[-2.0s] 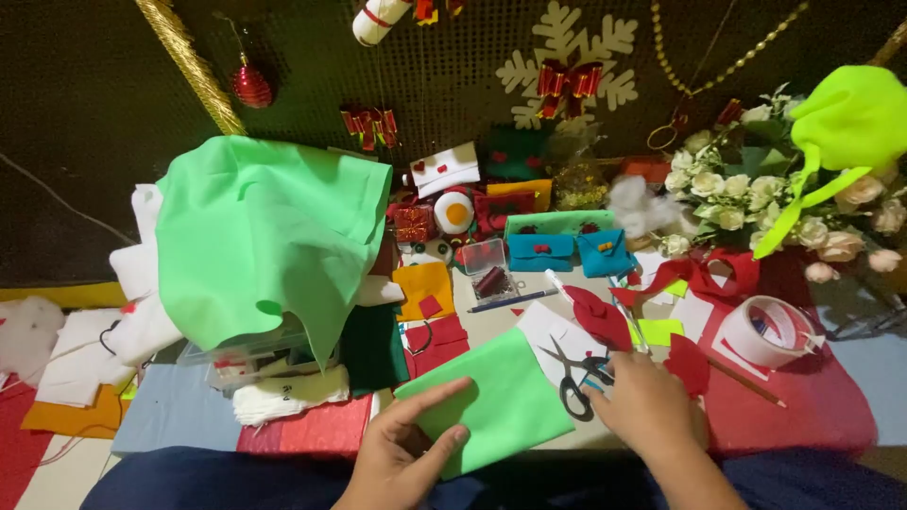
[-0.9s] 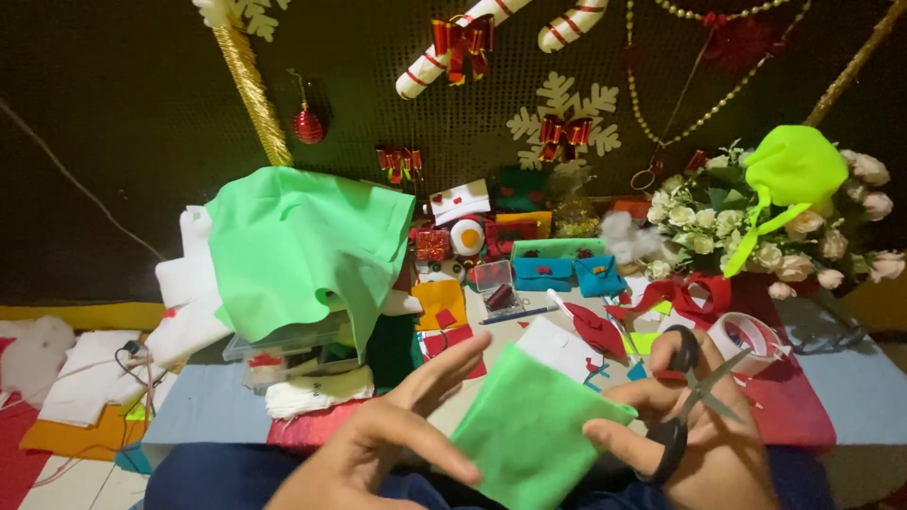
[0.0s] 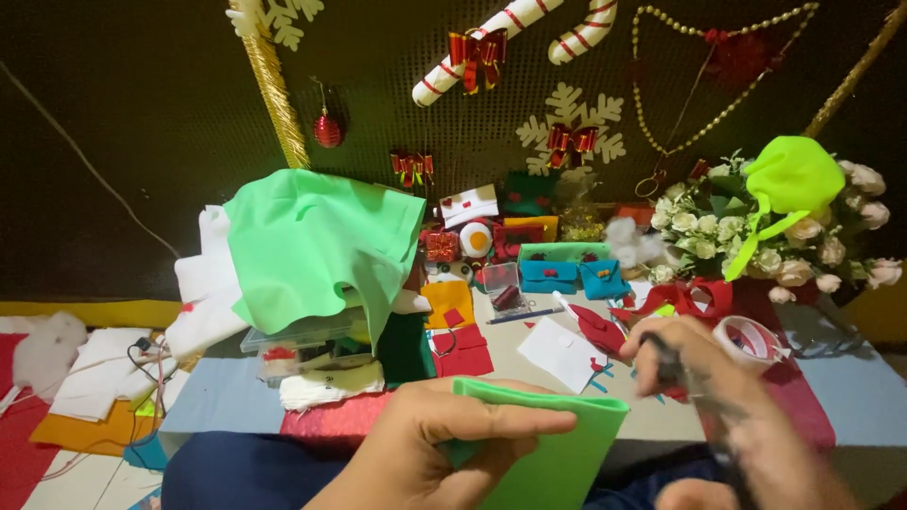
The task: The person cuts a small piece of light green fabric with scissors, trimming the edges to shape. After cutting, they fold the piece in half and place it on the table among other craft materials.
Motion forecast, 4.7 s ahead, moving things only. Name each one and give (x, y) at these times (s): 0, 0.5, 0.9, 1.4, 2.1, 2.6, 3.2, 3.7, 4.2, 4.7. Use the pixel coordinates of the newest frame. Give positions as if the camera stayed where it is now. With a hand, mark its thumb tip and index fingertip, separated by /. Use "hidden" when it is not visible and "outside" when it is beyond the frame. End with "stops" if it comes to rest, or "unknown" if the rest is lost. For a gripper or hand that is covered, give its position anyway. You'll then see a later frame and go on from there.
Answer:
small folded light green fabric: (550, 450) (552, 472) (563, 475) (563, 477) (561, 475) (560, 472) (562, 475) (561, 471) (570, 472) (581, 479)
black-handled scissors: (697, 404) (671, 433) (677, 439) (671, 443) (669, 443) (668, 444) (654, 450) (659, 449) (654, 450) (648, 454)
left hand: (527, 443)/(569, 423) (538, 458)/(574, 441) (548, 461)/(588, 442) (546, 462)/(587, 445) (550, 461)/(585, 442) (547, 463)/(584, 441) (545, 475)/(587, 450) (535, 470)/(588, 447) (548, 472)/(596, 447) (557, 478)/(611, 460)
right hand: (660, 393)/(635, 389) (653, 508)/(711, 420) outside/(728, 429) outside/(730, 435) outside/(736, 426) (670, 498)/(743, 430) (654, 503)/(710, 439) (656, 496)/(729, 447) (649, 498)/(716, 453) (640, 501)/(699, 447)

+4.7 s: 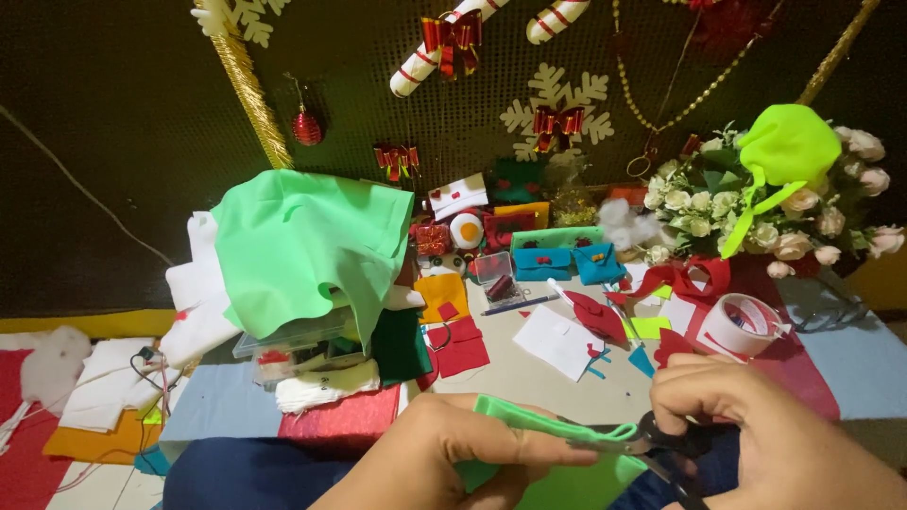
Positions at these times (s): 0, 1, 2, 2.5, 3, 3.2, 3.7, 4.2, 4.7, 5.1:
small folded light green fabric: (564, 479) (565, 483) (554, 479) (552, 481) (549, 483) (551, 487) (542, 477) (538, 475) (532, 477) (528, 472)
black-handled scissors: (641, 445) (632, 447) (624, 456) (617, 456) (609, 456) (603, 457) (600, 458) (592, 457) (586, 454) (581, 452)
left hand: (540, 478)/(594, 458) (539, 480)/(586, 459) (523, 474)/(569, 456) (517, 482)/(566, 452) (521, 475)/(570, 454) (533, 486)/(578, 463) (516, 471)/(557, 457) (512, 467)/(556, 454) (506, 466)/(556, 456) (496, 461)/(558, 451)
right hand: (634, 494)/(694, 436) (624, 492)/(701, 448) (619, 507)/(685, 455) (609, 504)/(676, 454) (599, 502)/(668, 458) (598, 507)/(654, 464) outside/(653, 464) outside/(646, 464) outside/(639, 466) (582, 505)/(633, 466)

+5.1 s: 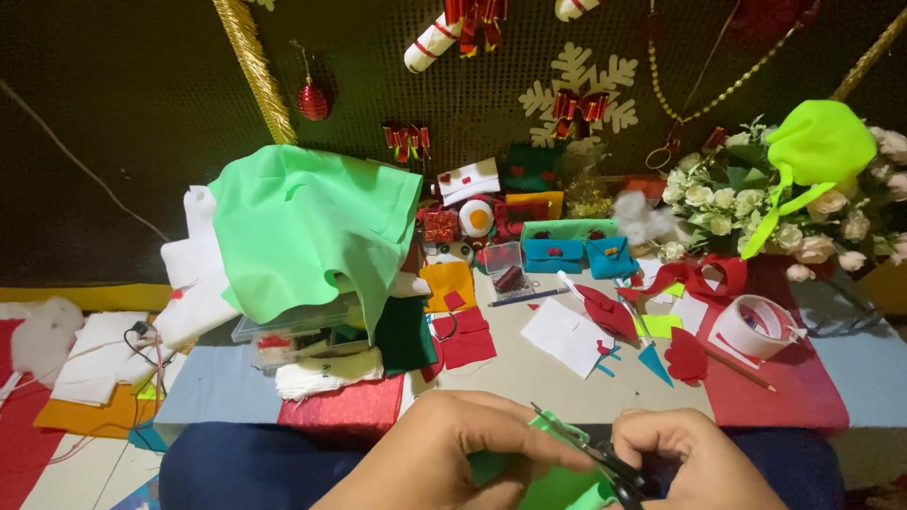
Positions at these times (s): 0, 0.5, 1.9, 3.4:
small folded light green fabric: (556, 484) (547, 458) (551, 432) (557, 353)
black-handled scissors: (595, 453) (671, 413) (738, 403) (764, 385)
left hand: (520, 470)/(590, 465) (515, 441)/(521, 406) (498, 399)/(526, 377) (524, 389)/(501, 324)
right hand: (594, 508)/(649, 470) (625, 497)/(622, 399) (621, 408)/(681, 371) (628, 371)/(694, 345)

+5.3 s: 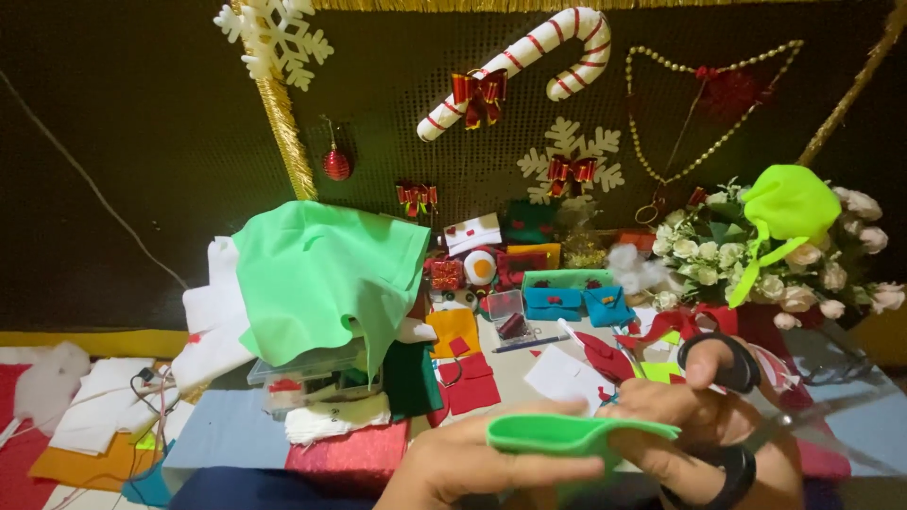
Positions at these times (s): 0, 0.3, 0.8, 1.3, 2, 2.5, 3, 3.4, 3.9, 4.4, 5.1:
small folded light green fabric: (574, 442) (585, 465) (560, 386) (587, 391) (594, 443) (572, 451) (551, 449) (569, 465) (575, 465) (578, 471) (571, 466)
black-handled scissors: (758, 429) (760, 415) (664, 447) (734, 469) (764, 434) (763, 421) (717, 436) (677, 435) (675, 441) stops
left hand: (554, 509)/(592, 465) (548, 493)/(595, 447) (545, 424)/(553, 338) (613, 473)/(547, 364) (557, 425)/(591, 412) (546, 463)/(596, 412) (538, 457)/(560, 412) (547, 506)/(574, 441) (550, 507)/(577, 442) outside/(577, 445) (542, 490)/(577, 433)
right hand: (704, 399)/(704, 386) (664, 440)/(685, 400) (635, 446)/(619, 432) (623, 433)/(692, 408) (636, 406)/(715, 380) (641, 405)/(684, 398) (653, 491)/(665, 420) (661, 508)/(717, 427) (675, 507)/(727, 433) (670, 504)/(732, 436) (677, 501)/(758, 436)

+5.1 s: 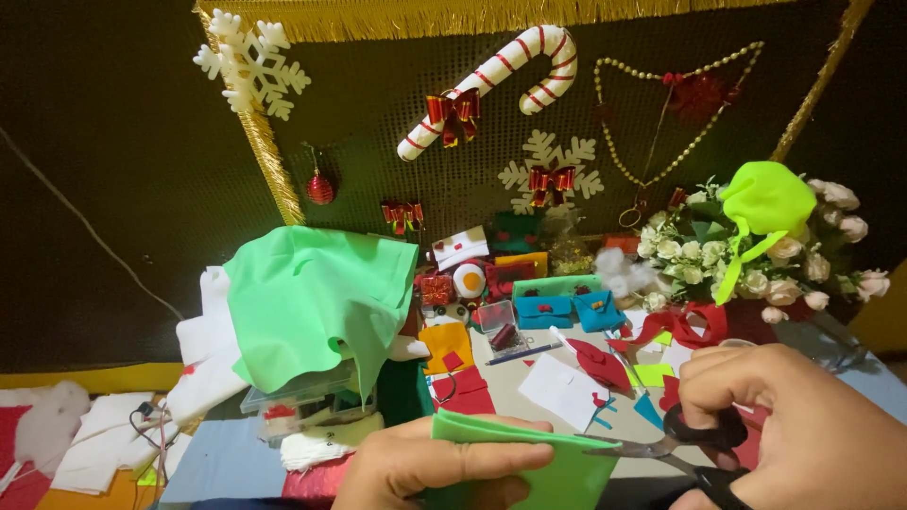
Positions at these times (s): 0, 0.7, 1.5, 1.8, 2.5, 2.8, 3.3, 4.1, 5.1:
small folded light green fabric: (541, 476) (554, 482) (566, 480) (562, 482) (556, 487) (559, 489) (563, 490) (562, 486) (570, 492)
black-handled scissors: (659, 449) (645, 461) (639, 466) (656, 460) (647, 471) (652, 472) (641, 480) (631, 470) (635, 469)
left hand: (515, 503)/(545, 443) (537, 508)/(562, 453) outside/(568, 461) outside/(567, 460) outside/(557, 457) outside/(555, 458) (542, 509)/(563, 460) (540, 509)/(563, 462) outside/(576, 465)
right hand: (664, 505)/(738, 434) (635, 503)/(714, 438) outside/(700, 464) outside/(697, 449) outside/(672, 453) outside/(718, 469) outside/(699, 474) outside/(690, 466) outside/(703, 478)

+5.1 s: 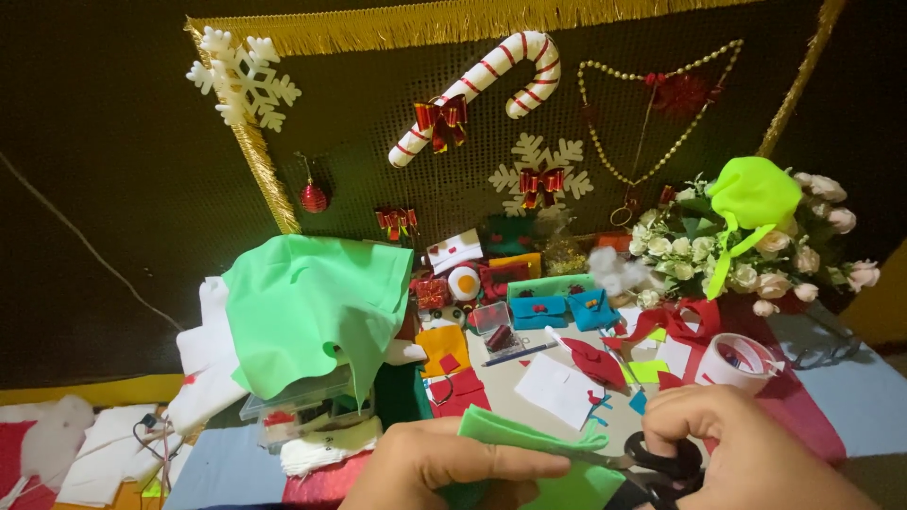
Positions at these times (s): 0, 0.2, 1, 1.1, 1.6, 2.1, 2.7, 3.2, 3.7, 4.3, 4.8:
small folded light green fabric: (556, 484) (555, 485) (556, 472) (558, 476) (547, 474) (552, 475) (549, 469) (546, 477) (552, 479) (550, 483) (538, 469)
black-handled scissors: (626, 463) (626, 463) (622, 465) (620, 465) (617, 465) (609, 466) (606, 469) (602, 469) stops
left hand: (539, 508)/(561, 457) (527, 499)/(556, 458) outside/(563, 458) outside/(564, 456) (528, 486)/(556, 450) (544, 506)/(564, 461) (534, 497)/(560, 453) (539, 500)/(564, 460) (548, 505)/(571, 464) (551, 508)/(574, 470) (544, 485)/(536, 449)
right hand: outside/(692, 469) outside/(693, 461) outside/(670, 457) outside/(663, 457) outside/(675, 468) outside/(666, 470) (615, 509)/(664, 474) outside/(649, 480) outside/(643, 484) outside/(646, 488) outside/(643, 492)

